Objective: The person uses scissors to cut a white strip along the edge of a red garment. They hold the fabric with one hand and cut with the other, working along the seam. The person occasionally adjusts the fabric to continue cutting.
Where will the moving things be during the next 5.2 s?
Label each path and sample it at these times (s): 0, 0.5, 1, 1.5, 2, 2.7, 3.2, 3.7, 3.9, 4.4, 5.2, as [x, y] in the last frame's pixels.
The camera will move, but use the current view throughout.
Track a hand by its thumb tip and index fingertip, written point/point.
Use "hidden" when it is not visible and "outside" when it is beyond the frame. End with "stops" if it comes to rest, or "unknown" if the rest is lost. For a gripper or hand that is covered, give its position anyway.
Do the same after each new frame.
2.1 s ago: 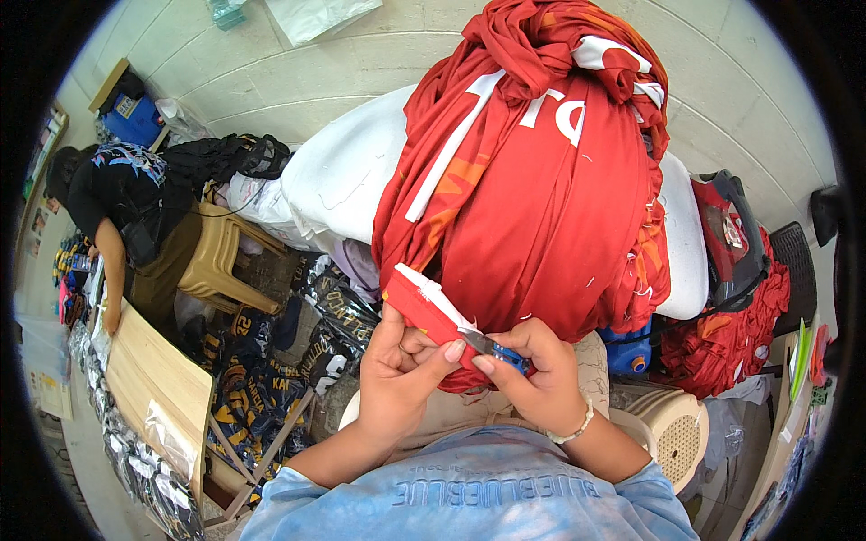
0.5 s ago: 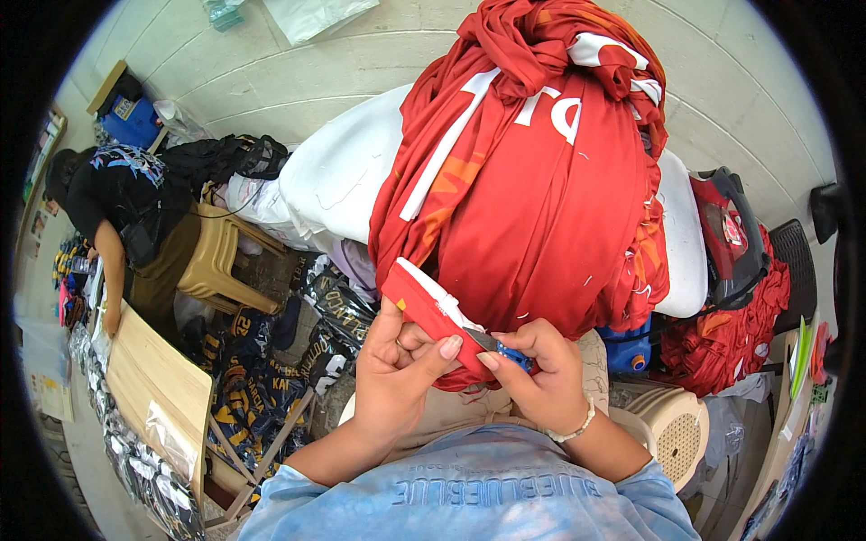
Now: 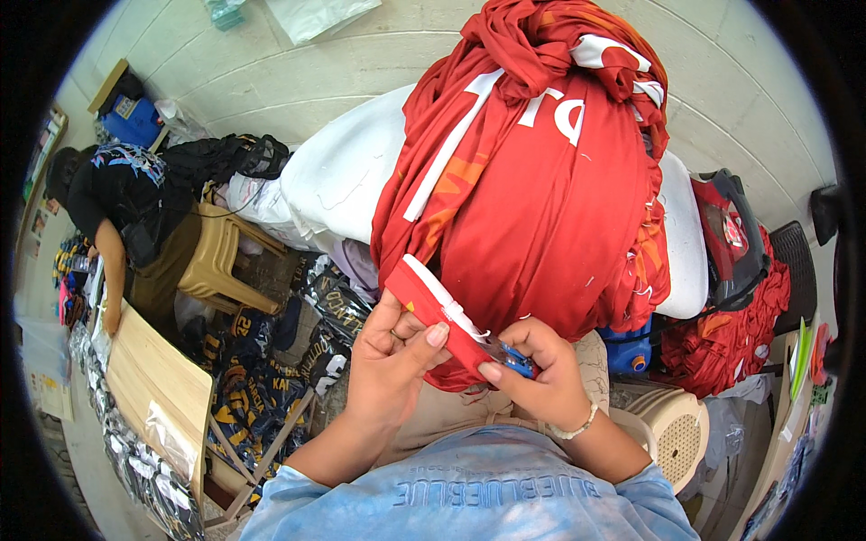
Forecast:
blue thread snips: [509, 357] [501, 356] [502, 356] [506, 356] [506, 356] [501, 354] [506, 353] [506, 353] [538, 335] [604, 329] [517, 364]
left hand: [440, 325]/[421, 271] [450, 342]/[430, 280] [451, 343]/[431, 281] [453, 343]/[433, 280] [456, 348]/[436, 281] [454, 348]/[435, 286] [456, 348]/[439, 287] [457, 350]/[436, 286] [456, 350]/[437, 285] [469, 362]/[454, 298] [465, 351]/[447, 287]
right hand: [487, 370]/[498, 353] [481, 374]/[501, 350] [481, 374]/[502, 346] [485, 376]/[507, 345] [486, 376]/[507, 345] [487, 372]/[498, 348] [488, 369]/[499, 350] [489, 367]/[501, 351] [557, 336]/[528, 306] [616, 342]/[592, 290] [491, 387]/[523, 356]

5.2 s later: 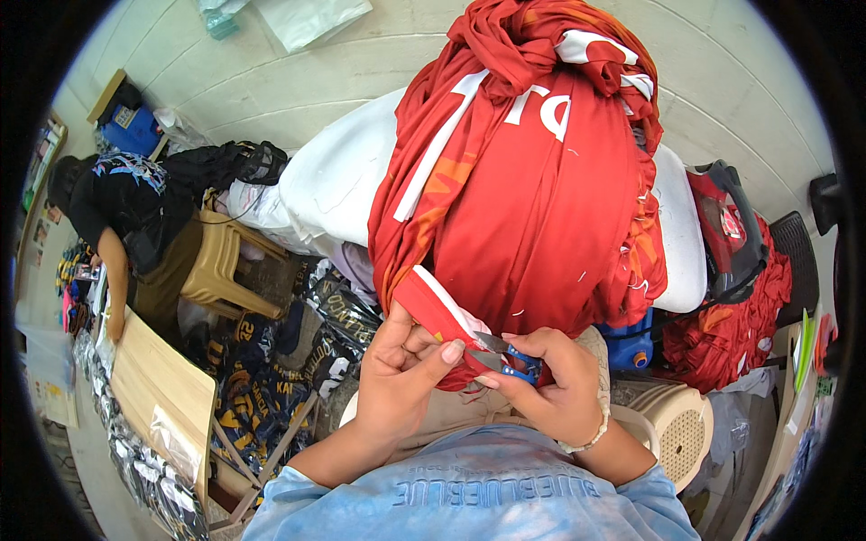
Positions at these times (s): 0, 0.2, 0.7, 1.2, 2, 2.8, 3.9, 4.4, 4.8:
blue thread snips: [510, 360] [508, 358] [512, 357] [534, 353] [623, 292] [696, 244] [685, 220] stops
red jersey with white and orange print: [433, 189] [433, 188] [433, 188] [433, 189] [439, 194] [409, 231] [403, 26] [524, 23] [524, 23]
left hand: [458, 348]/[439, 285] [458, 348]/[441, 287] [462, 350]/[446, 288] [471, 351]/[448, 285] [515, 290]/[493, 324] [297, 359]/[292, 349] unknown
right hand: [485, 383]/[516, 352] [483, 382]/[514, 355] [487, 373]/[512, 356] [495, 365]/[511, 338] [585, 298]/[591, 319] [667, 240]/[654, 246] [667, 208]/[655, 212] stops

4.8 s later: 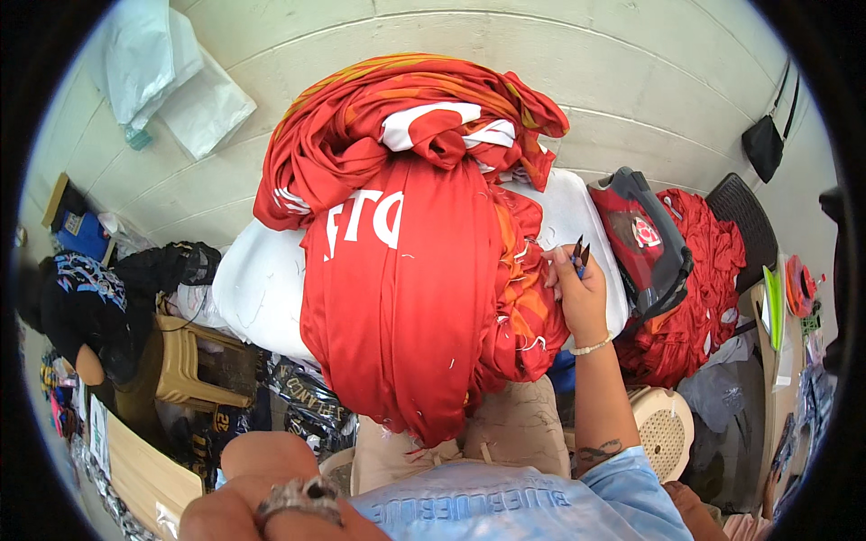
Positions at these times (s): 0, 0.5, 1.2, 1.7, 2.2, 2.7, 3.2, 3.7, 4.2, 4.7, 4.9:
blue thread snips: [579, 260] [579, 262] [583, 326] [470, 412] [504, 419] [546, 426] [583, 394] [524, 407] [499, 381] [517, 383] [520, 383]
red jersey with white and orange print: [395, 300] [395, 300] [389, 303] [390, 303] [401, 303] [400, 328] [400, 335] [393, 328] [399, 307] stops
right hand: [559, 254]/[547, 259] [558, 254]/[548, 260] [553, 317]/[555, 315] [442, 436]/[450, 418] [677, 350]/[654, 346] [506, 435]/[507, 391] [535, 407]/[536, 361] [476, 432]/[475, 389] [478, 394]/[481, 382] [493, 399]/[496, 358] [487, 409]/[493, 373]

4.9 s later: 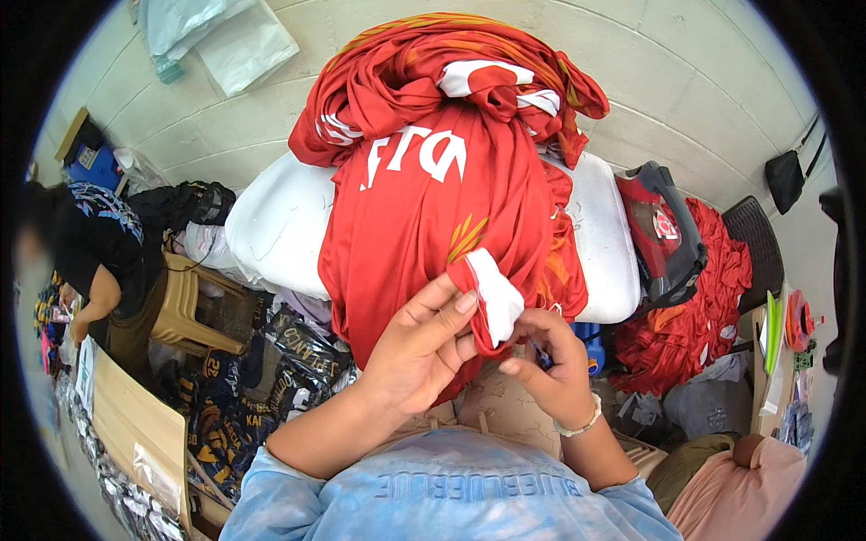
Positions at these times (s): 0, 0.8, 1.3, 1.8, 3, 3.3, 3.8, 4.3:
blue thread snips: [541, 337] [549, 339] [537, 325] [541, 325] [560, 333] [602, 292] [536, 326] [557, 306]
left hand: [460, 297]/[481, 266] [449, 278]/[464, 251] [486, 303]/[495, 270] [492, 309]/[499, 268] [486, 306]/[493, 267] [470, 292]/[476, 254] [476, 295]/[478, 255] [480, 300]/[481, 256]
right hand: [504, 361]/[514, 326] [513, 357]/[541, 313] [508, 339]/[538, 304] [514, 335]/[543, 309] [540, 319]/[547, 311] [573, 293]/[599, 274] [517, 333]/[550, 314] [526, 331]/[556, 295]

